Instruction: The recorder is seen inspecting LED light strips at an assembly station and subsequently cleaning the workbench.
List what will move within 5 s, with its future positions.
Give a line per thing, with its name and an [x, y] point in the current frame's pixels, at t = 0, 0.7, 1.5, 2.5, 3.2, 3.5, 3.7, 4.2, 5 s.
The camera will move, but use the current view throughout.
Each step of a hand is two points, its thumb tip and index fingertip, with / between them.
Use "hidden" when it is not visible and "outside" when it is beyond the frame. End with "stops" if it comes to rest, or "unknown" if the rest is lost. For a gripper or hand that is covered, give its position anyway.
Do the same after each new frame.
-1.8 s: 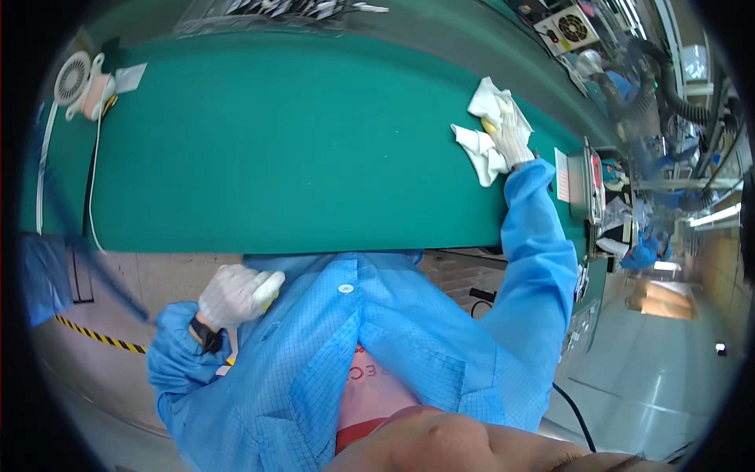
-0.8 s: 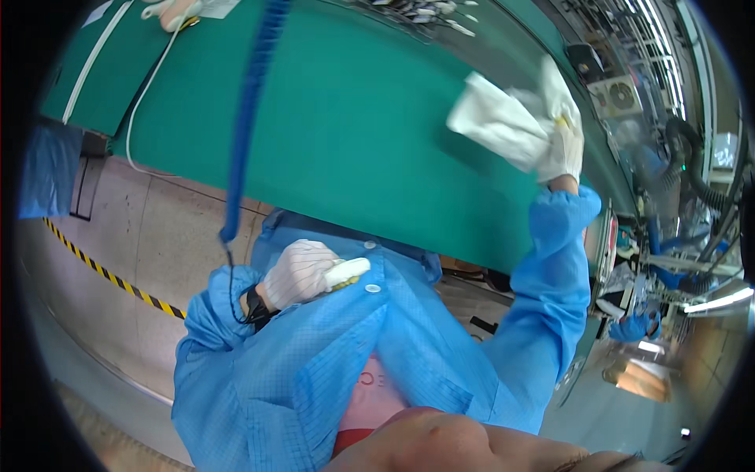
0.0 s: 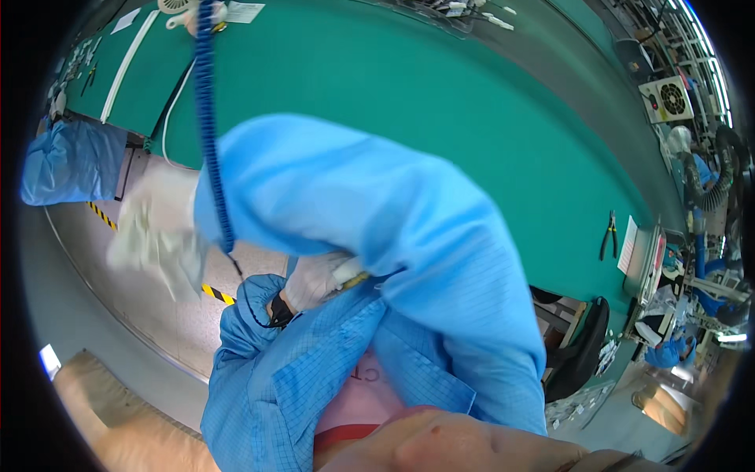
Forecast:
white cleaning cloth: [156, 245] [526, 312] [567, 270] hidden hidden hidden hidden hidden hidden
left hand: [363, 278]/[367, 255] [361, 285]/[365, 265] [352, 288]/[364, 268] [396, 294]/[417, 285] [534, 313]/[558, 306] [499, 325]/[501, 306] [478, 317]/[483, 297] [483, 331]/[489, 306] [505, 302]/[536, 294]
right hand: [158, 218]/[144, 215] [533, 302]/[546, 297] [548, 286]/[561, 274] [516, 142]/[524, 121] [559, 304]/[563, 285] [531, 319]/[545, 317] [484, 318]/[510, 317] [484, 320]/[513, 312] [489, 267]/[495, 255]

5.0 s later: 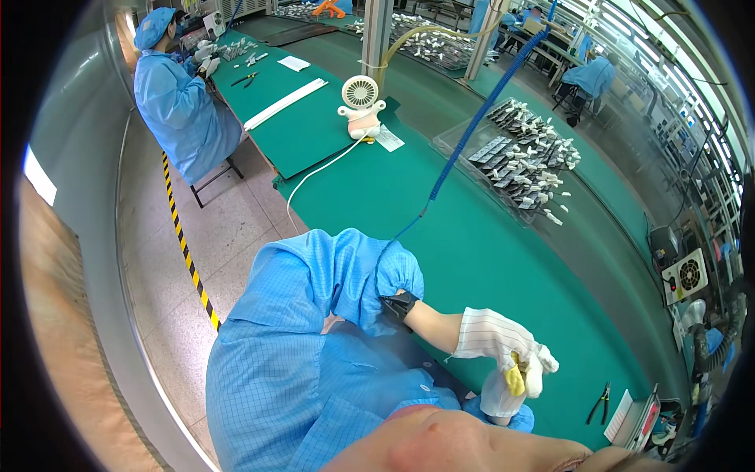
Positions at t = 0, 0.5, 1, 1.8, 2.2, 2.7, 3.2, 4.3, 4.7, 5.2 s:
pair of white gloves: hidden hidden [531, 335] [558, 364] stops
left hand: [504, 364]/[525, 359] [511, 320]/[518, 319] [514, 352]/[533, 342] [577, 55]/[590, 45] outside outside [587, 345]/[609, 327] [540, 341]/[549, 335] [529, 329]/[544, 316] [538, 309]/[545, 308]
right hand: [496, 361]/[503, 351] [467, 338]/[482, 308] [544, 353]/[545, 334] [555, 382]/[568, 369] [534, 374]/[546, 359] [531, 380]/[542, 365] [490, 331]/[519, 307] [545, 340]/[541, 332] [495, 317]/[509, 306] [482, 314]/[499, 317]

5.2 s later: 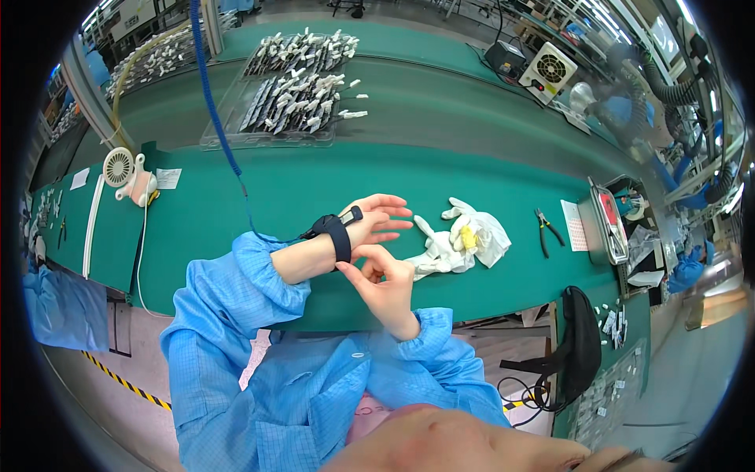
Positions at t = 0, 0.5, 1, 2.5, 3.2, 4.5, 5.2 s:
black antistatic wrist strap with blue cord: [333, 234] [325, 241] [409, 260] [226, 267] stops
left hand: [392, 212]/[402, 202] [405, 233]/[416, 231] [382, 309]/[415, 284] [321, 244]/[328, 238] [322, 246]/[330, 242] [329, 239]/[337, 237] [317, 233]/[328, 230]
right hand: [337, 265]/[355, 254] [353, 258]/[362, 266] [430, 262]/[436, 271] [461, 232]/[450, 222] [461, 237]/[453, 233] [484, 263]/[468, 254] [467, 325]/[443, 314]

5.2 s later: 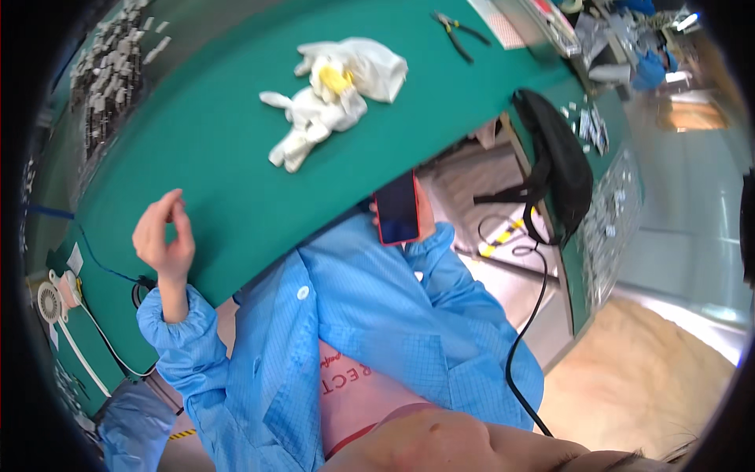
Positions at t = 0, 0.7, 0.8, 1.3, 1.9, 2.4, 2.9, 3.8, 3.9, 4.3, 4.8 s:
left hand: [172, 199]/[175, 189] [170, 198]/[172, 187] [170, 198]/[172, 187] [172, 197]/[174, 188] [171, 201]/[173, 190] [175, 199]/[178, 189] [201, 204]/[199, 195] [200, 187]/[197, 182] [202, 188]/[198, 183] [193, 212]/[192, 206] [187, 203]/[188, 197]
right hand: [413, 178]/[380, 178] [419, 191]/[379, 189] [420, 190]/[378, 189] [424, 192]/[379, 190] [424, 192]/[378, 189] [411, 179]/[375, 179] [321, 87]/[306, 111] [290, 139]/[301, 136] [332, 182]/[334, 170] [415, 292]/[384, 283] [542, 471]/outside

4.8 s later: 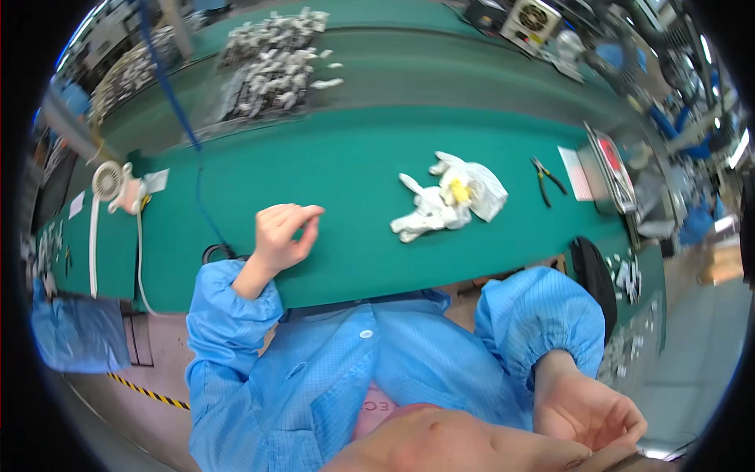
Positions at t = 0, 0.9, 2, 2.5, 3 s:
left hand: [310, 215]/[317, 211] [269, 189]/[273, 181] [237, 179]/[241, 168] unknown
right hand: outside [652, 212]/[655, 213] [645, 224]/[644, 222] [644, 135]/[651, 120] unknown

